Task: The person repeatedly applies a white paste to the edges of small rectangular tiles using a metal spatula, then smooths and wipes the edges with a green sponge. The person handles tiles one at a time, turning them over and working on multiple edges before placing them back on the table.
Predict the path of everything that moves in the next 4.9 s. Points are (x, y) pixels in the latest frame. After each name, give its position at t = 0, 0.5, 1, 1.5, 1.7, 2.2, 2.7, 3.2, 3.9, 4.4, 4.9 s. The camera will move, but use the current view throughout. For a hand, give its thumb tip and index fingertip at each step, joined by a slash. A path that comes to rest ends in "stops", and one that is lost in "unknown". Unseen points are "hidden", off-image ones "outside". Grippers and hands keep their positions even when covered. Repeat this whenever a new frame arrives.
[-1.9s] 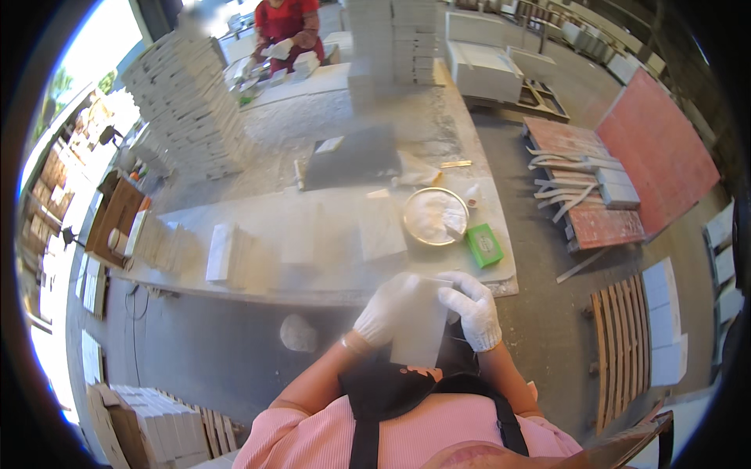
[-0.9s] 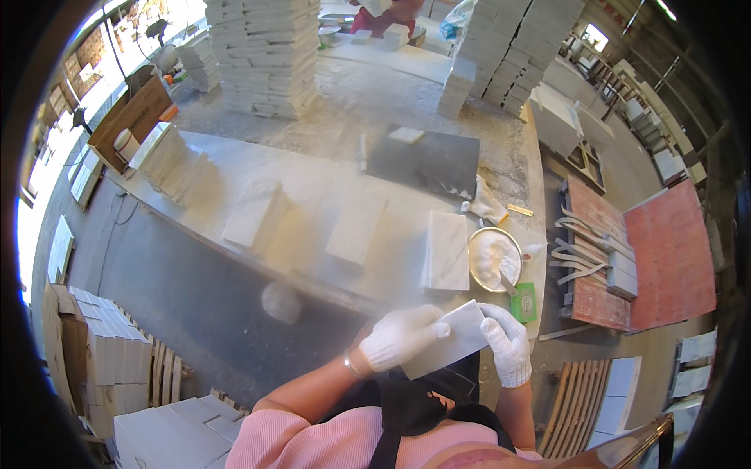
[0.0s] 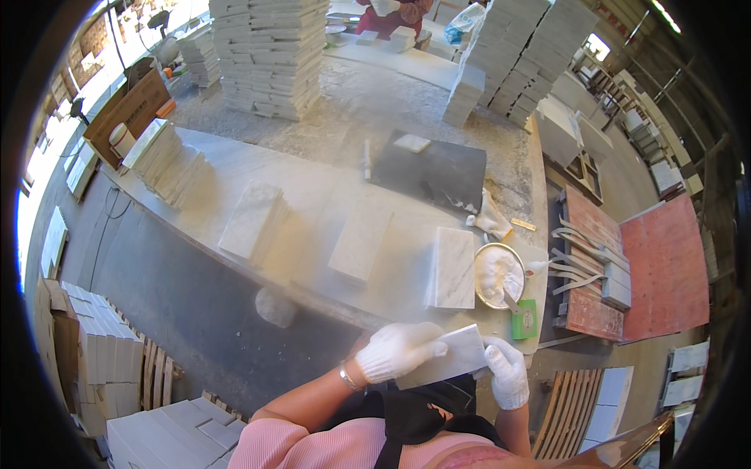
white rectangular marble tile: (441, 358) (440, 343) (458, 305) (450, 301) (449, 295) (441, 307) stops
left hand: (444, 349)/(438, 338) (440, 332)/(436, 318) (473, 290)/(469, 281) (464, 293)/(462, 282) (459, 286)/(461, 273) (455, 278)/(456, 260) (457, 254)/(448, 221) (455, 247)/(442, 231) (453, 249)/(442, 234) (447, 269)/(433, 245) (443, 269)/(429, 249)
right hand: (488, 349)/(476, 342) (505, 344)/(495, 328) (504, 327)/(503, 309) (483, 330)/(485, 312) (481, 330)/(482, 312) (471, 345)/(473, 329) (449, 345)/(462, 321) (443, 335)/(449, 313) (437, 331)/(439, 312) (429, 347)/(435, 325) (426, 346)/(433, 326)

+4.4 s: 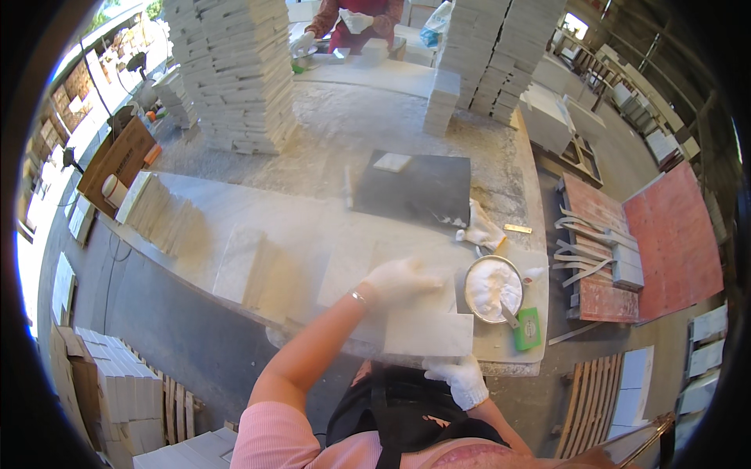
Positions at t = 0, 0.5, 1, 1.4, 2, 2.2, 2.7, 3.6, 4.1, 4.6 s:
left hand: (440, 288)/(426, 263) (436, 288)/(422, 268) (433, 284)/(412, 251) (436, 354)/(445, 316) (442, 342)/(445, 318) (444, 342)/(444, 319) (393, 294)/(386, 257) (371, 295)/(371, 270) stops
right hand: (432, 365)/(437, 343) (429, 365)/(435, 344) (433, 368)/(438, 345) (513, 364)/(518, 351) (516, 342)/(540, 321) (514, 342)/(543, 318) (516, 343)/(541, 322) (519, 351)/(544, 332) stops

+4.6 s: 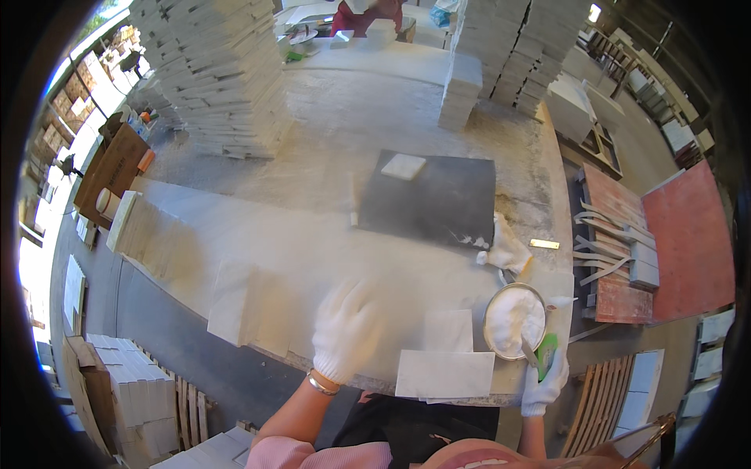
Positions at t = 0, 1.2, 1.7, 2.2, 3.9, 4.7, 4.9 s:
green sponge block: (546, 355) (540, 338) (538, 337) (539, 338) (535, 333) (537, 333) (567, 352)
left hand: (376, 323)/(379, 305) (345, 446)/(358, 424) outside outside (405, 449)/(416, 420) (449, 379)/(457, 351) (450, 383)/(459, 349)
right hand: (532, 366)/(561, 349) (525, 346)/(555, 329) (524, 346)/(555, 329) (525, 346)/(556, 328) (522, 343)/(553, 324) (532, 346)/(552, 327) (560, 355)/(578, 336)

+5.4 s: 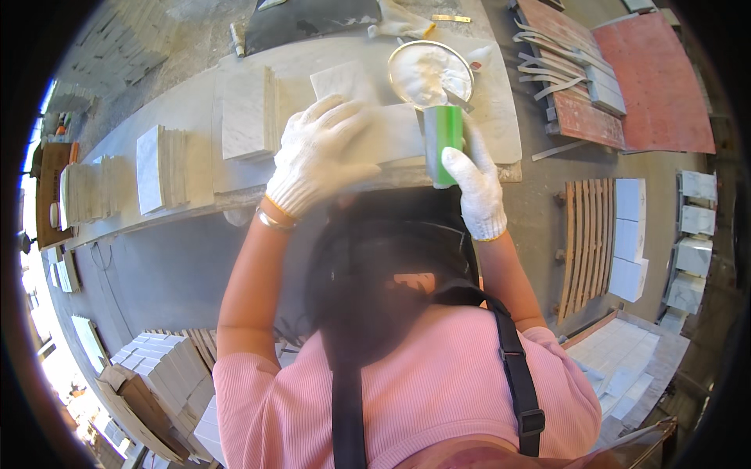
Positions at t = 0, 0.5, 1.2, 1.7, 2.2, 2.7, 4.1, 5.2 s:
white rectangular marble tile: (373, 135) (365, 147) (373, 145) (384, 133) (390, 136) (378, 140) (372, 146) (371, 140)
green sponge block: (444, 144) (428, 131) (436, 157) (434, 147) (439, 162) (435, 167) (428, 158) (436, 153)
left hand: (371, 170)/(367, 113) (373, 171)/(374, 118) (382, 165)/(381, 116) (397, 153)/(392, 117) (391, 163)/(394, 116) (384, 165)/(387, 115) (374, 170)/(379, 122) (363, 175)/(366, 119)
right hand: (450, 151)/(451, 116) (430, 154)/(446, 109) (442, 160)/(449, 119) (454, 145)/(464, 107) (452, 157)/(460, 116) (444, 167)/(453, 121) (433, 166)/(444, 124) (420, 173)/(440, 126)

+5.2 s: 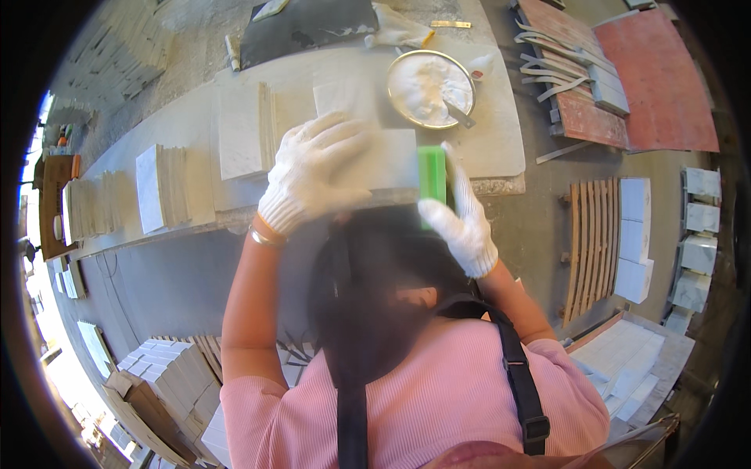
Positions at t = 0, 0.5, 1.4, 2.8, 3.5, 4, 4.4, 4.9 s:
white rectangular marble tile: (368, 159) (367, 158) (357, 159) (343, 183) (361, 122) (363, 119) (365, 129) (360, 127)
green sponge block: (433, 181) (511, 161) (512, 149) stops
flat metal spatula: (458, 114) (458, 114) (458, 114) hidden (456, 114) (477, 99) (372, 120) (385, 140)
left hand: (362, 193)/(364, 136) (371, 200)/(371, 132) (358, 196)/(353, 133) (339, 190)/(345, 166) (346, 139)/(347, 123) (344, 133)/(341, 111) (348, 135)/(346, 120) (346, 134)/(349, 122)
right hand: (420, 191)/(441, 140) (490, 170)/(512, 139) (421, 209)/(398, 191) (440, 132)/(458, 60) (448, 123)/(455, 105) (490, 111)/(480, 91) (410, 113)/(386, 103) (417, 135)/(393, 124)

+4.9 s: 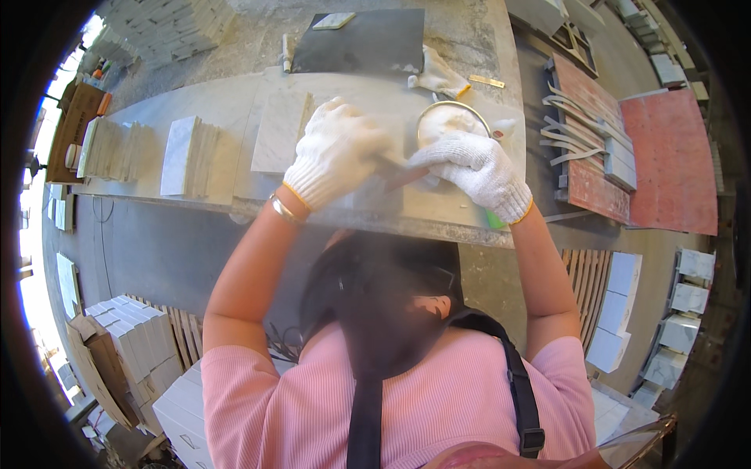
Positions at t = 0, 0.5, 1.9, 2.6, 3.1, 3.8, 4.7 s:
white rectangular marble tile: (387, 158) (385, 161) (391, 161) (290, 210) (358, 194) (378, 202) (379, 200)
flat metal spatula: (408, 177) (411, 171) hidden (381, 125) (459, 215) (409, 186) (410, 196)
left hand: (373, 161)/(379, 152) (373, 158)/(380, 152) (371, 158)/(378, 148) (278, 190)/(273, 189) (362, 173)/(349, 165) (375, 227)/(384, 157) (372, 226)/(386, 154)
right hand: (435, 179)/(418, 165) (444, 179)/(432, 163) (450, 186)/(453, 164) (402, 141)/(395, 137) (469, 220)/(464, 215) (429, 187)/(418, 174) (434, 202)/(426, 183)

